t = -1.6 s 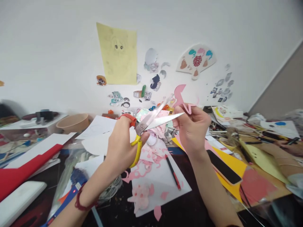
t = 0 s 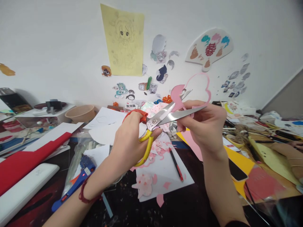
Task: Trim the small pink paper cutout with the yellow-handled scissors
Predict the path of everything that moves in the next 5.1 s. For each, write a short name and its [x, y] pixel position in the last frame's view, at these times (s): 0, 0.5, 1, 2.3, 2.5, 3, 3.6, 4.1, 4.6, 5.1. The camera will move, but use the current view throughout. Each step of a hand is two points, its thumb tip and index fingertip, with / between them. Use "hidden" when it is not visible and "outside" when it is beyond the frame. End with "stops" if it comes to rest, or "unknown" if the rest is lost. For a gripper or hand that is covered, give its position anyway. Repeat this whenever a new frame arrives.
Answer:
small pink paper cutout: [188, 93] [183, 102] [179, 104] [181, 105] [182, 106] [178, 103] [186, 96] stops
right hand: [175, 116]/[178, 112] [175, 119]/[179, 118] [173, 118]/[181, 122] [188, 117]/[187, 106] [191, 116]/[188, 106] [182, 118]/[181, 109] [186, 109]/[188, 98] [188, 110]/[196, 84] [191, 109]/[200, 85] [191, 109]/[203, 84]

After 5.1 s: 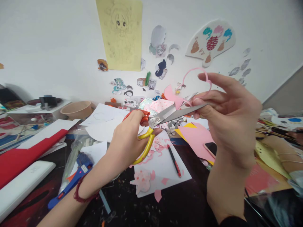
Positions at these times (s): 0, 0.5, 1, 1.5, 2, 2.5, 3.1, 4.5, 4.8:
small pink paper cutout: [185, 92] [185, 91] [186, 90] [186, 90] [186, 87] [186, 90] [186, 87] stops
right hand: [191, 104]/[205, 77] [193, 103]/[208, 75] [193, 104]/[209, 75] [193, 104]/[211, 75] [195, 103]/[211, 75] [193, 101]/[212, 73] [193, 101]/[212, 73] [189, 106]/[207, 75] [188, 108]/[206, 76]

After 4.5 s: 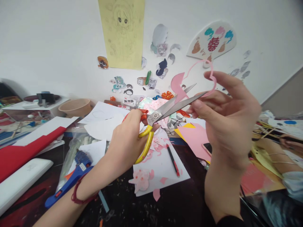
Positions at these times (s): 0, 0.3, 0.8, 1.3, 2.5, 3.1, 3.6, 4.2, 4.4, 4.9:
yellow and red handled scissors: [154, 117] [155, 117] [155, 117] [155, 117] [155, 117] [155, 118] [154, 119] [152, 123] [155, 126] [128, 107]
small pink paper cutout: [189, 85] [190, 84] [190, 84] [191, 83] [193, 83] [193, 83] [211, 84] [200, 87] [198, 89] [174, 101]
left hand: [153, 124]/[142, 124] [153, 124]/[143, 124] [153, 125]/[143, 125] [153, 124]/[142, 127] [153, 126]/[140, 132] [155, 127]/[139, 132] [156, 127]/[138, 134] [154, 128]/[145, 124] [155, 130]/[149, 125] [152, 118]/[140, 118]
right hand: [191, 106]/[210, 75] [190, 108]/[210, 76] [190, 108]/[210, 76] [191, 106]/[209, 78] [190, 106]/[211, 78] [191, 105]/[212, 76] [192, 103]/[210, 78] [187, 103]/[196, 82] [186, 104]/[193, 81] [168, 114]/[173, 92]

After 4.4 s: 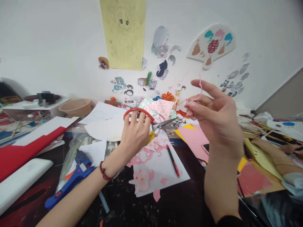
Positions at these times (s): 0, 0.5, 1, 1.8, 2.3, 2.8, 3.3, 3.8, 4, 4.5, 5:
yellow and red handled scissors: [155, 127] [130, 107] [137, 111] [144, 110] [137, 109] [139, 109] [137, 108] [133, 108] [133, 108] [139, 110] [144, 116]
small pink paper cutout: [199, 90] [176, 102] [164, 110] [166, 114] [163, 111] [160, 113] [160, 115] [158, 115] [159, 114] [149, 122] hidden
left hand: [156, 131]/[150, 125] [154, 119]/[141, 119] [149, 119]/[136, 120] [153, 121]/[141, 120] [152, 120]/[141, 121] [146, 120]/[139, 119] [151, 120]/[142, 117] [151, 120]/[141, 119] [150, 120]/[139, 121] [148, 118]/[138, 119] [141, 122]/[132, 128]
right hand: [187, 105]/[194, 83] [169, 115]/[174, 93] [158, 118]/[158, 103] [157, 121]/[159, 124] [155, 121]/[155, 123] [155, 117]/[153, 110] [156, 112]/[156, 112] [156, 114]/[157, 114] [152, 117]/[153, 114] [152, 119]/[148, 118] [152, 121]/[151, 123]

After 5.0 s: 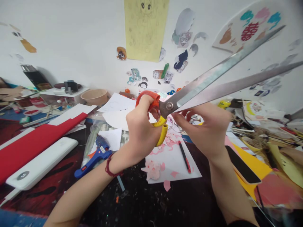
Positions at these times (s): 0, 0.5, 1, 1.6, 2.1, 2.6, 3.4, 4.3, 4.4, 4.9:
yellow and red handled scissors: [169, 106] [172, 109] [173, 108] [165, 80] [166, 82] [168, 93] [172, 103] [178, 101] [180, 104] [183, 101]
small pink paper cutout: hidden hidden hidden [191, 93] [192, 94] [182, 106] [177, 115] [233, 68] [236, 68] [220, 68]
left hand: [163, 112]/[157, 116] [162, 116]/[162, 116] [165, 115]/[161, 114] [183, 92]/[171, 95] [182, 93]/[170, 95] [182, 108]/[171, 109] [174, 118]/[170, 115] [182, 115]/[169, 111] [180, 117]/[168, 112] [192, 113]/[172, 112]
right hand: [175, 112]/[174, 114] [175, 113]/[176, 119] [174, 113]/[171, 113] [203, 88]/[197, 91] [202, 89]/[196, 91] [185, 108]/[184, 111] [179, 123]/[179, 124] [233, 79]/[231, 82] [235, 80]/[232, 84] [216, 85]/[216, 92]

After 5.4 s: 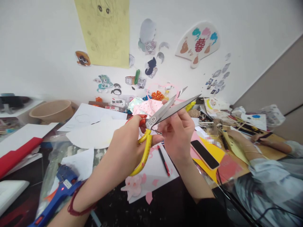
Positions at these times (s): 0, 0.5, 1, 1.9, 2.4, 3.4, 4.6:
small pink paper cutout: [170, 91] [171, 90] [174, 92] [175, 93] [177, 92] [183, 101] [184, 100]
left hand: [162, 132]/[144, 132] [161, 135]/[146, 132] [160, 136]/[145, 134] [166, 136]/[144, 136] [167, 136]/[145, 136] [167, 138]/[145, 138] [164, 137]/[145, 138]
right hand: [171, 110]/[169, 115] [171, 112]/[170, 119] [172, 112]/[171, 119] [178, 111]/[176, 113] [178, 109]/[179, 112] [179, 110]/[180, 113] [182, 110]/[180, 112]

